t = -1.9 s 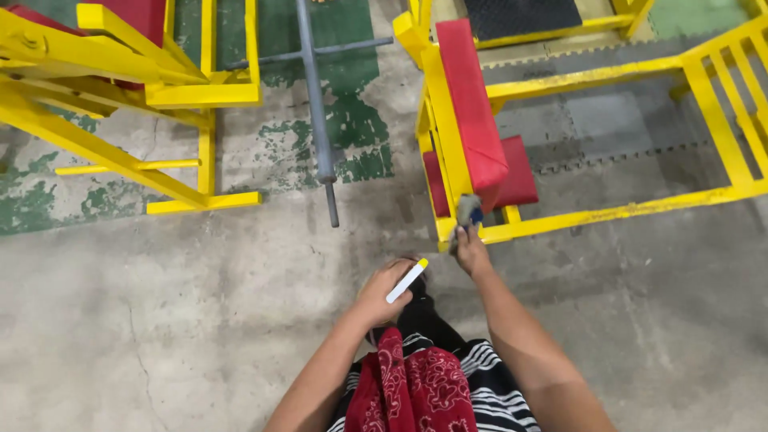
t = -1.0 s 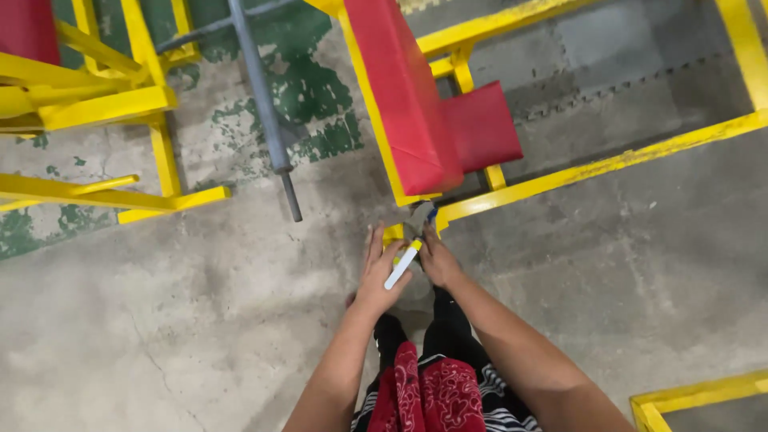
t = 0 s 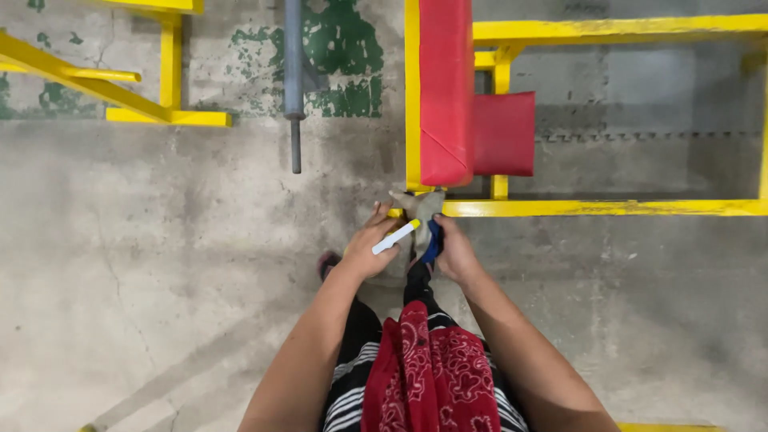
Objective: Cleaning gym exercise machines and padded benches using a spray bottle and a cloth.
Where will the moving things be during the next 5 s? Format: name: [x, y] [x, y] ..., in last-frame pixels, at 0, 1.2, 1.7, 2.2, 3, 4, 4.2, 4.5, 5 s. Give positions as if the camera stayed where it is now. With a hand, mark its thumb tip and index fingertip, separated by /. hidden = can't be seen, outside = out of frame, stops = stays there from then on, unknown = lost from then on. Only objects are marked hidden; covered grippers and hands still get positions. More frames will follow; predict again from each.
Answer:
yellow spray bottle with white trigger head: [394, 239] [293, 204] [313, 115] [315, 110] [305, 210] [323, 209] [347, 197] [391, 177] [379, 192]
grey and blue cleaning cloth: [424, 223] [405, 137] [410, 16] outside [397, 188] [459, 193] [431, 142] [432, 123] [440, 46]
left hand: [395, 247]/[396, 224] [296, 214]/[313, 186] [317, 121]/[335, 96] [319, 118]/[338, 94] [302, 222]/[330, 201] [335, 209]/[353, 189] [354, 200]/[370, 177] [395, 181]/[405, 152] [385, 197]/[388, 163]
right hand: [439, 216]/[425, 216] [392, 175]/[393, 146] [397, 65]/[401, 26] [386, 37]/outside [403, 209]/[405, 196] [453, 213]/[461, 206] [421, 169]/[442, 144] [432, 151]/[439, 113] [441, 80]/[433, 36]

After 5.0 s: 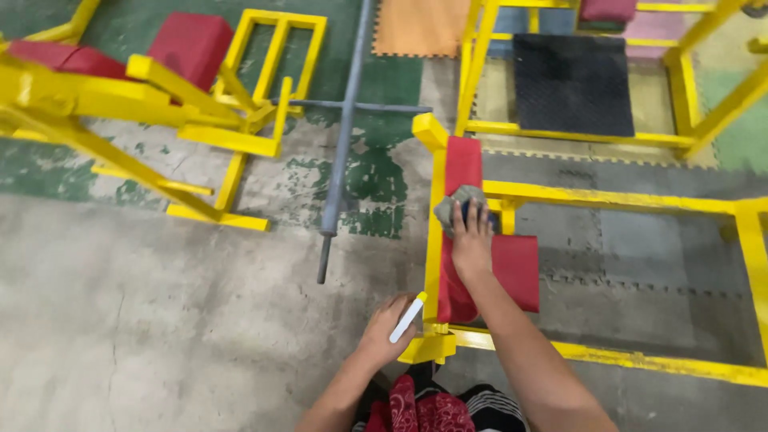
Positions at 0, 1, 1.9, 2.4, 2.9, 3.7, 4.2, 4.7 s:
yellow spray bottle with white trigger head: [406, 320] [388, 328] [418, 305] [416, 306] [390, 306] [406, 334] [385, 327] [381, 308]
grey and blue cleaning cloth: [462, 208] [460, 269] [462, 150] [469, 234] [436, 241] [426, 249] [436, 274] [425, 281]
large red pivoting backrest pad: [461, 228] [461, 228] [461, 228] [473, 223] [460, 226] [451, 237] [446, 234] [454, 241]
left hand: [410, 326]/[415, 297] [405, 322]/[405, 296] [469, 296]/[448, 265] [466, 298]/[440, 263] [414, 293]/[392, 271] [438, 314]/[430, 287] [415, 302]/[391, 275] [391, 311]/[379, 286]
right hand: [462, 231]/[457, 201] [462, 298]/[452, 266] [452, 160]/[444, 142] [470, 262]/[462, 235] [431, 269]/[422, 243] [438, 272]/[423, 246] [450, 295]/[425, 272] [442, 296]/[417, 278]

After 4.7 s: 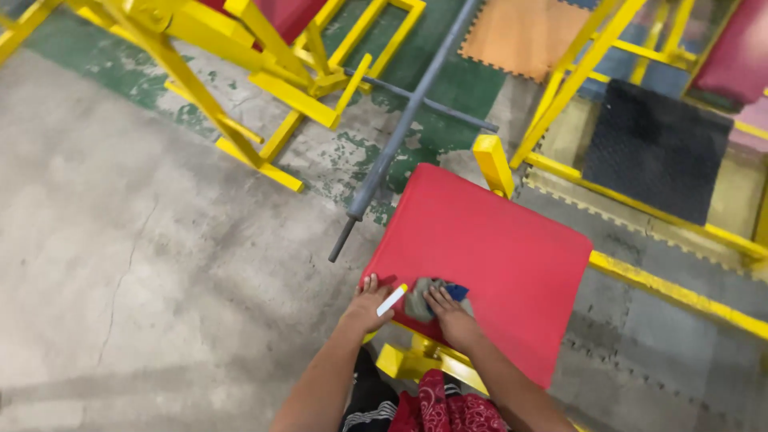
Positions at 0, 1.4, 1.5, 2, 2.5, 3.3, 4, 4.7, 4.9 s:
yellow spray bottle with white trigger head: [383, 308] [362, 305] [366, 305] [387, 300] [393, 304] [398, 313] [388, 320] [425, 321] [457, 327]
grey and blue cleaning cloth: [434, 299] [484, 288] [433, 280] [565, 260] [448, 222] [513, 203] [473, 326] [468, 323] [509, 340]
left hand: [392, 314]/[388, 286] [373, 305]/[377, 281] [376, 304]/[378, 279] [398, 294]/[391, 270] [403, 307]/[401, 285] [406, 316]/[405, 291] [396, 325]/[403, 301] [441, 333]/[448, 320] [466, 327]/[479, 304]
right hand: [447, 320]/[428, 293] [466, 296]/[469, 278] [423, 297]/[417, 283] [544, 264]/[563, 248] [442, 240]/[429, 226] [498, 212]/[501, 191] [454, 336]/[470, 316] [481, 337]/[473, 321] [514, 348]/[514, 339]

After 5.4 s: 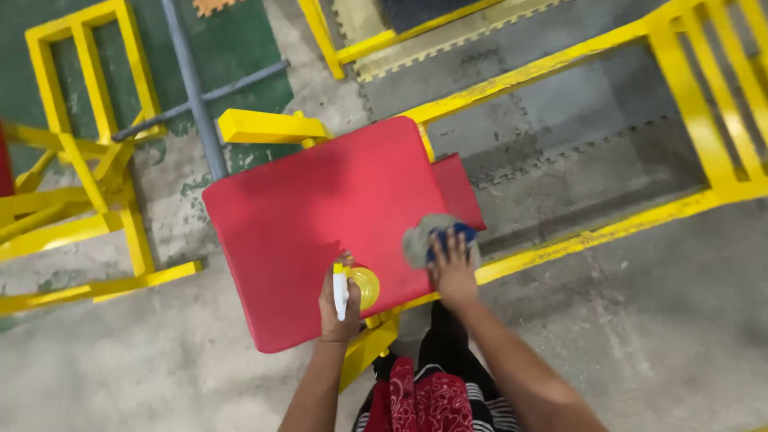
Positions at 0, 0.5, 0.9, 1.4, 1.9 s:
yellow spray bottle with white trigger head: [354, 289] [353, 281] [373, 280] [419, 283] [444, 353]
grey and blue cleaning cloth: [439, 242] [369, 217] [382, 235] [449, 229] [480, 327]
left hand: [348, 282]/[347, 260] [339, 279]/[327, 261] [365, 280]/[359, 256] [432, 282]/[426, 251] [461, 349]/[464, 326]
right hand: [428, 266]/[432, 236] [373, 237]/[364, 216] [395, 231]/[387, 230] [475, 217]/[446, 224] [483, 332]/[476, 313]

